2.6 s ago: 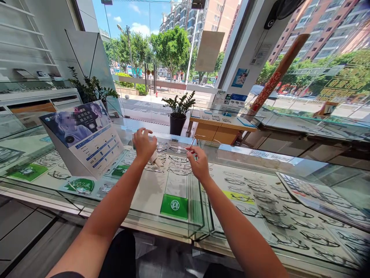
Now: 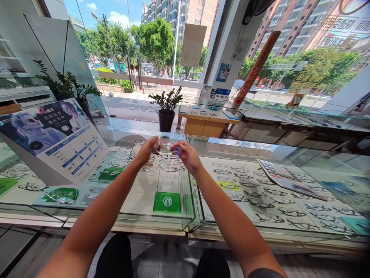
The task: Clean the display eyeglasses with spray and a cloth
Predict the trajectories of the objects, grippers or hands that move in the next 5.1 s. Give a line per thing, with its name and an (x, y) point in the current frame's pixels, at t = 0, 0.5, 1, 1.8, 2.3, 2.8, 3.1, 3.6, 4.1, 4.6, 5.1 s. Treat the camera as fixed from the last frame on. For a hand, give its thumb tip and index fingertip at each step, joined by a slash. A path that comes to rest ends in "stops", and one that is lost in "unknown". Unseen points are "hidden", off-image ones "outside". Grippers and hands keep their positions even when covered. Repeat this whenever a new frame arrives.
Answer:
beige cleaning cloth: (138, 151) (138, 151) (138, 151) (142, 157) (142, 151) (163, 157) (170, 160) (171, 162) stops
small spray bottle: (156, 145) (131, 143) (118, 141) stops

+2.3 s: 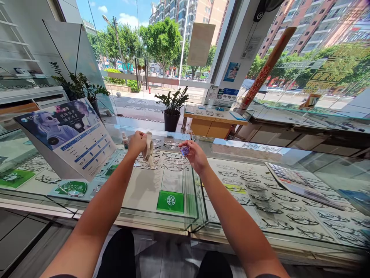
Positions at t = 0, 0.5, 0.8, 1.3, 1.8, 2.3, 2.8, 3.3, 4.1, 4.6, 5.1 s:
beige cleaning cloth: (149, 149) (169, 155) (175, 159) (176, 161) stops
left hand: (148, 136)/(146, 137) (171, 140)/(169, 145) (174, 145)/(172, 148) (177, 147)/(174, 151) (178, 148)/(179, 153) (181, 152)/(182, 155) (180, 150)/(181, 159) (184, 154)/(184, 150) (186, 158)/(183, 160) (186, 157)/(184, 158) (185, 153)/(181, 158)
right hand: (187, 142)/(184, 145) (188, 141)/(185, 144) (187, 142)/(183, 144) (182, 144)/(179, 146) (183, 144)/(179, 146) (182, 144)/(178, 146) (183, 144)/(179, 147) (183, 145)/(179, 147) (183, 145)/(179, 148) (181, 145)/(176, 148) (182, 143)/(174, 147)

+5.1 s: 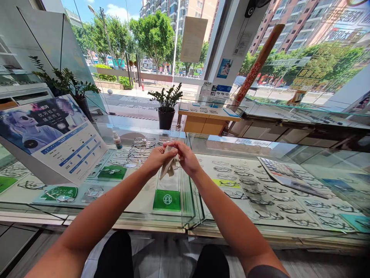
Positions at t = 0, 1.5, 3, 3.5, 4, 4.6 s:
beige cleaning cloth: (168, 162) (172, 162) (166, 156) stops
left hand: (179, 151)/(176, 157) (178, 152)/(177, 155) (167, 138)/(171, 139) (170, 142)/(170, 142) (172, 143)/(169, 148) (174, 145)/(173, 144)
right hand: (177, 142)/(168, 146) (177, 142)/(173, 144) (170, 149)/(169, 154) stops

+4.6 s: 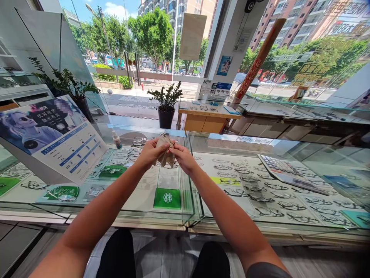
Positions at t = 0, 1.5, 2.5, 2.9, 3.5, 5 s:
thin gold-rimmed eyeglasses: (169, 148) (170, 147) (167, 148) (169, 148) (169, 148) (181, 145)
beige cleaning cloth: (165, 153) (166, 152) (166, 156) (167, 154) (163, 151) (173, 150)
left hand: (172, 143)/(172, 143) (172, 145)/(170, 144) (167, 137)/(165, 147) (172, 146)/(168, 143) (157, 132)/(161, 142) (174, 146)/(180, 142)
right hand: (168, 149)/(168, 153) (170, 147)/(170, 153) (167, 149)/(168, 155) (170, 147)/(171, 154) (170, 147)/(170, 151) (180, 140)/(177, 147)

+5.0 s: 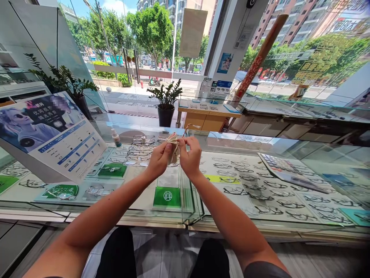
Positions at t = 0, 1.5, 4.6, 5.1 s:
thin gold-rimmed eyeglasses: (182, 144) (174, 145) (192, 98) (193, 97)
beige cleaning cloth: (173, 148) hidden (155, 97) (156, 96)
left hand: (174, 144)/(180, 140) (175, 150)/(172, 135) (182, 107)/(171, 79) (184, 111)/(173, 80)

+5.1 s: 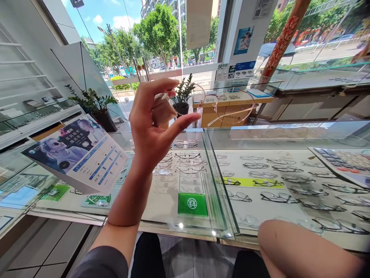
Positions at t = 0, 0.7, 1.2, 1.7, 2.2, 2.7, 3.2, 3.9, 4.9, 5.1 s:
thin gold-rimmed eyeglasses: (210, 103) (188, 92) (192, 93) (192, 97) (193, 97) (197, 93) (193, 92) stops
beige cleaning cloth: (162, 110) (143, 105) (151, 107) (156, 112) (157, 112) (158, 110) (157, 110) (154, 112) stops
left hand: (200, 122)/(181, 87) (181, 109)/(153, 76) (183, 108)/(165, 81) (188, 111)/(172, 85) (190, 112)/(173, 83) (185, 106)/(171, 85) (184, 106)/(166, 83) (184, 104)/(163, 78) (185, 106)/(159, 75) (186, 108)/(160, 77)

